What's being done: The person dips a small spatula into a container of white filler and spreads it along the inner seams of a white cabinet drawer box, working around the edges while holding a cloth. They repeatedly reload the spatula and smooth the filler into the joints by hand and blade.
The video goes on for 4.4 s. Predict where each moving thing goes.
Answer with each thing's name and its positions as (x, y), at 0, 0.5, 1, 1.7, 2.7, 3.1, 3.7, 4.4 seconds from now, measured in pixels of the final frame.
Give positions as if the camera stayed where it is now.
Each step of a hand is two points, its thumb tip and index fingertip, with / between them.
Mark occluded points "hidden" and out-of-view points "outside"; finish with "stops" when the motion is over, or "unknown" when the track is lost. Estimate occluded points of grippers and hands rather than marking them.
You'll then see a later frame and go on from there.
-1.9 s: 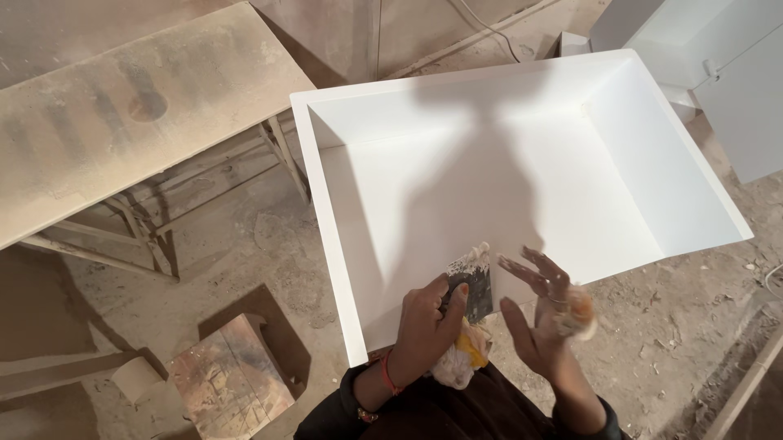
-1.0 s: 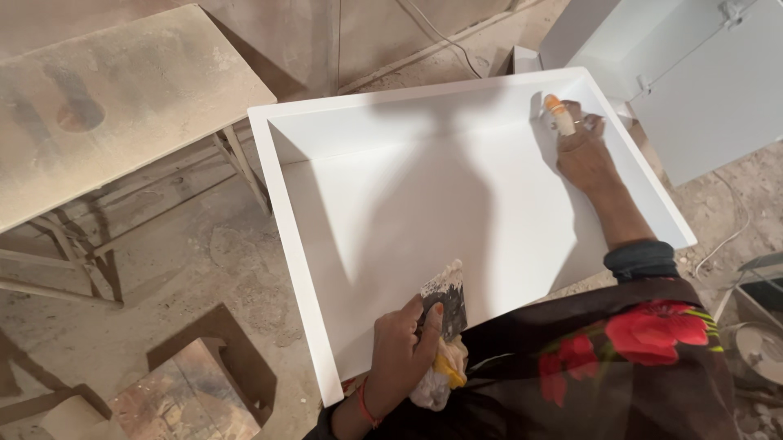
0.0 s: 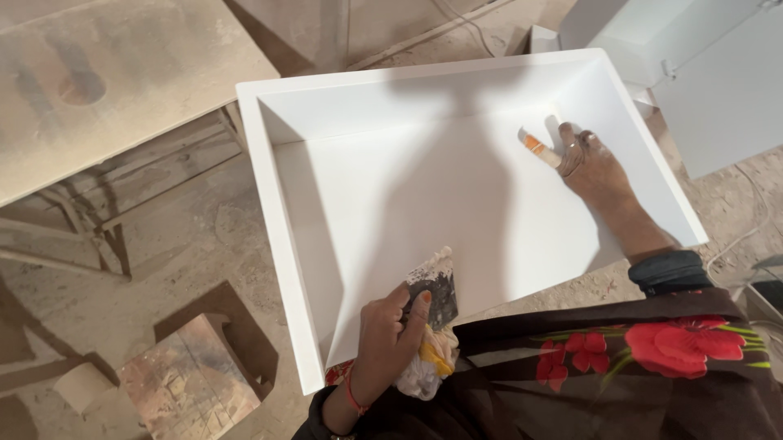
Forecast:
metal putty scraper blade: (433, 287) (433, 304) (433, 310) (429, 317) (425, 326) (427, 333) stops
crumpled white and yellow rag: (428, 365) (425, 385) (426, 385) (421, 393) (417, 399) (418, 408) stops
left hand: (428, 294)/(426, 302) (426, 310)/(418, 330) (425, 317)/(422, 324) (422, 325)/(421, 330) (420, 332)/(416, 340) (420, 341)/(418, 346) (420, 339)/(404, 361) (420, 339)/(411, 350)
right hand: (581, 158)/(565, 136) (621, 233)/(571, 205) (584, 170)/(569, 133) (570, 200)/(536, 171) (445, 323)/(454, 310) (587, 272)/(603, 247) (588, 243)/(573, 214) (600, 265)/(586, 228)

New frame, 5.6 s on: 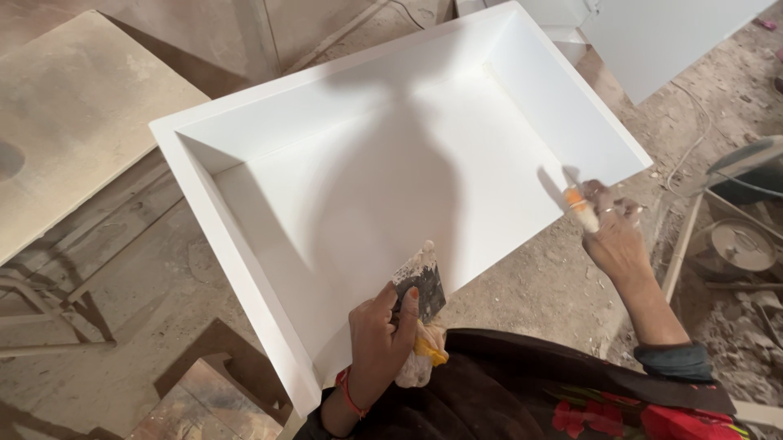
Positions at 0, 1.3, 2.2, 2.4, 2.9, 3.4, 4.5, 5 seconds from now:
metal putty scraper blade: (420, 282) (412, 280) (410, 279) (407, 283) (403, 284) (397, 277) (395, 263) (394, 262)
crumpled white and yellow rag: (421, 356) (414, 353) (410, 352) (408, 356) (408, 358) (400, 350) (398, 335) (400, 336)
left hand: (415, 289)/(410, 302) (408, 284)/(402, 300) (405, 284)/(401, 296) (402, 288)/(398, 301) (398, 290)/(397, 296) (392, 279)/(389, 294) (388, 266)/(389, 276) (388, 268)/(388, 280)
right hand: (593, 223)/(581, 194) (601, 226)/(596, 210) (591, 210)/(574, 193) (538, 181)/(548, 155) (586, 254)/(588, 242) (428, 283)/(439, 268) (580, 176)/(554, 142) (584, 181)/(563, 160)

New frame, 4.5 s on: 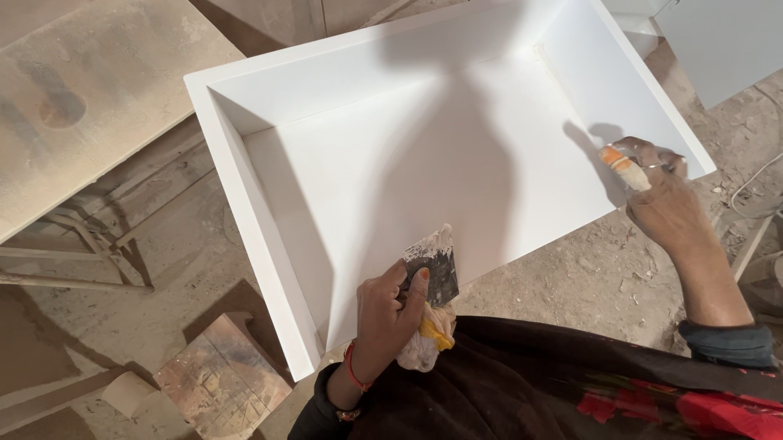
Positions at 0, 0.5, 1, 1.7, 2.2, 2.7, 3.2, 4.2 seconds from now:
metal putty scraper blade: (432, 266) (431, 265) (433, 263) (436, 262) (437, 260) (437, 258) (430, 252) (411, 264)
crumpled white and yellow rag: (427, 339) (428, 339) (428, 336) (431, 336) (433, 333) (430, 331) (431, 314) (415, 319)
left hand: (426, 269)/(424, 278) (425, 270)/(423, 282) (429, 266)/(426, 277) (433, 265)/(423, 284) (433, 262)/(422, 282) (433, 259)/(415, 286) (419, 253)/(420, 259) (399, 267)/(394, 257)
right hand: (640, 198)/(616, 158) (643, 203)/(623, 178) (651, 205)/(642, 192) (662, 209)/(646, 197) (586, 143)/(587, 120) (647, 216)/(637, 198) (557, 257)/(560, 240) (563, 291)/(588, 271)

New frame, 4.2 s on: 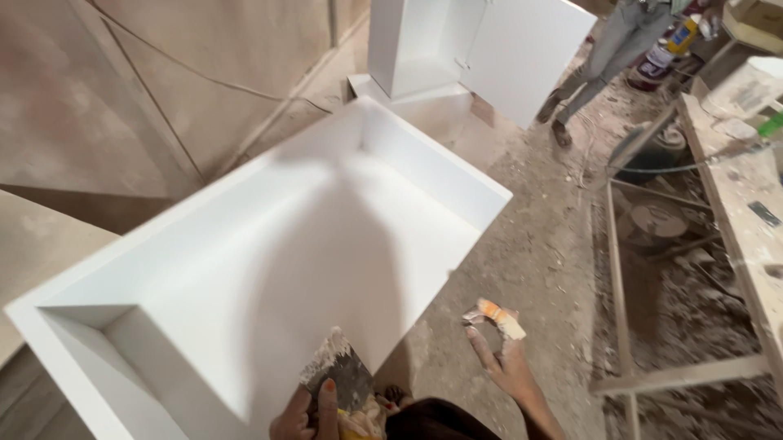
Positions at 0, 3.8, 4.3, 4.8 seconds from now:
right hand: (472, 331)/(481, 305) (629, 389)/(741, 391) (761, 235)/(739, 218) (543, 253)/(546, 228)

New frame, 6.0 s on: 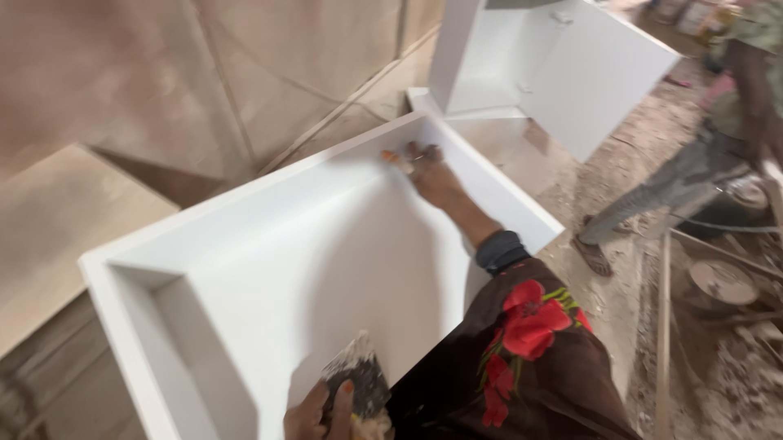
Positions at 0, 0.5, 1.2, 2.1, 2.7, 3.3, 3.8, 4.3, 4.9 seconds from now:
metal putty scraper blade: (357, 373) (355, 381) (354, 379) (359, 375) (341, 390) (334, 390) (321, 399) (319, 412) (318, 429)
crumpled white and yellow rag: (371, 429) (371, 433) outside outside outside outside outside outside outside
left hand: (340, 385)/(335, 394) (338, 387)/(329, 379) (343, 388)/(341, 389) (355, 382)/(352, 400) (335, 398)/(340, 399) (327, 396)/(323, 419) (317, 403)/(316, 415) (313, 423)/outside (311, 434)/(307, 435)
right hand: (415, 165)/(386, 147) (406, 167)/(394, 148) (406, 171)/(383, 137) (429, 178)/(421, 161) (409, 183)/(400, 168) (457, 230)/(421, 219) (547, 341)/(539, 318) (509, 372)/(526, 352) (475, 426)/(516, 395)

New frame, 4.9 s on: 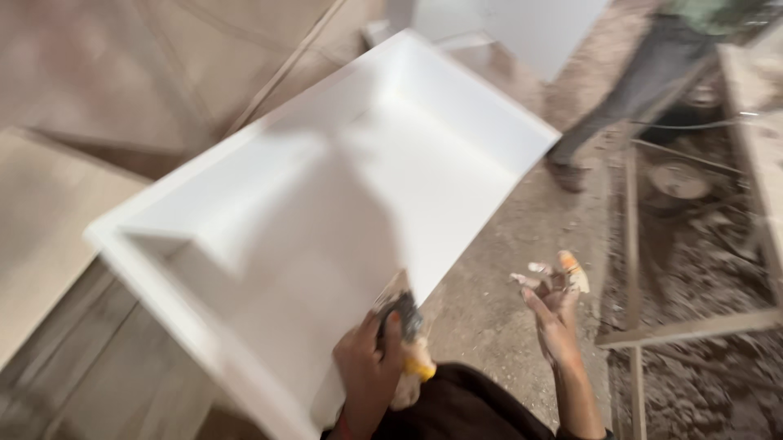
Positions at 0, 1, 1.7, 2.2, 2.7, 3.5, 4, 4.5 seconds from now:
metal putty scraper blade: (398, 310) (350, 284) outside (205, 218) (286, 222) (268, 213) (263, 207) (269, 209)
crumpled white and yellow rag: (411, 373) (373, 358) outside (206, 362) (251, 352) (231, 336) (230, 335) (237, 330)
left hand: (393, 314)/(386, 320) (346, 294)/(343, 320) outside (195, 233)/(186, 247) (283, 232)/(268, 245) (260, 221)/(253, 236) (255, 215)/(247, 227) (260, 218)/(254, 234)
right hand: (532, 291)/(564, 259) (598, 293)/(584, 279) (512, 254)/(515, 212) (407, 154)/(433, 98) (375, 133)/(393, 98) (369, 110)/(386, 88) (368, 114)/(384, 84) (380, 110)/(390, 103)

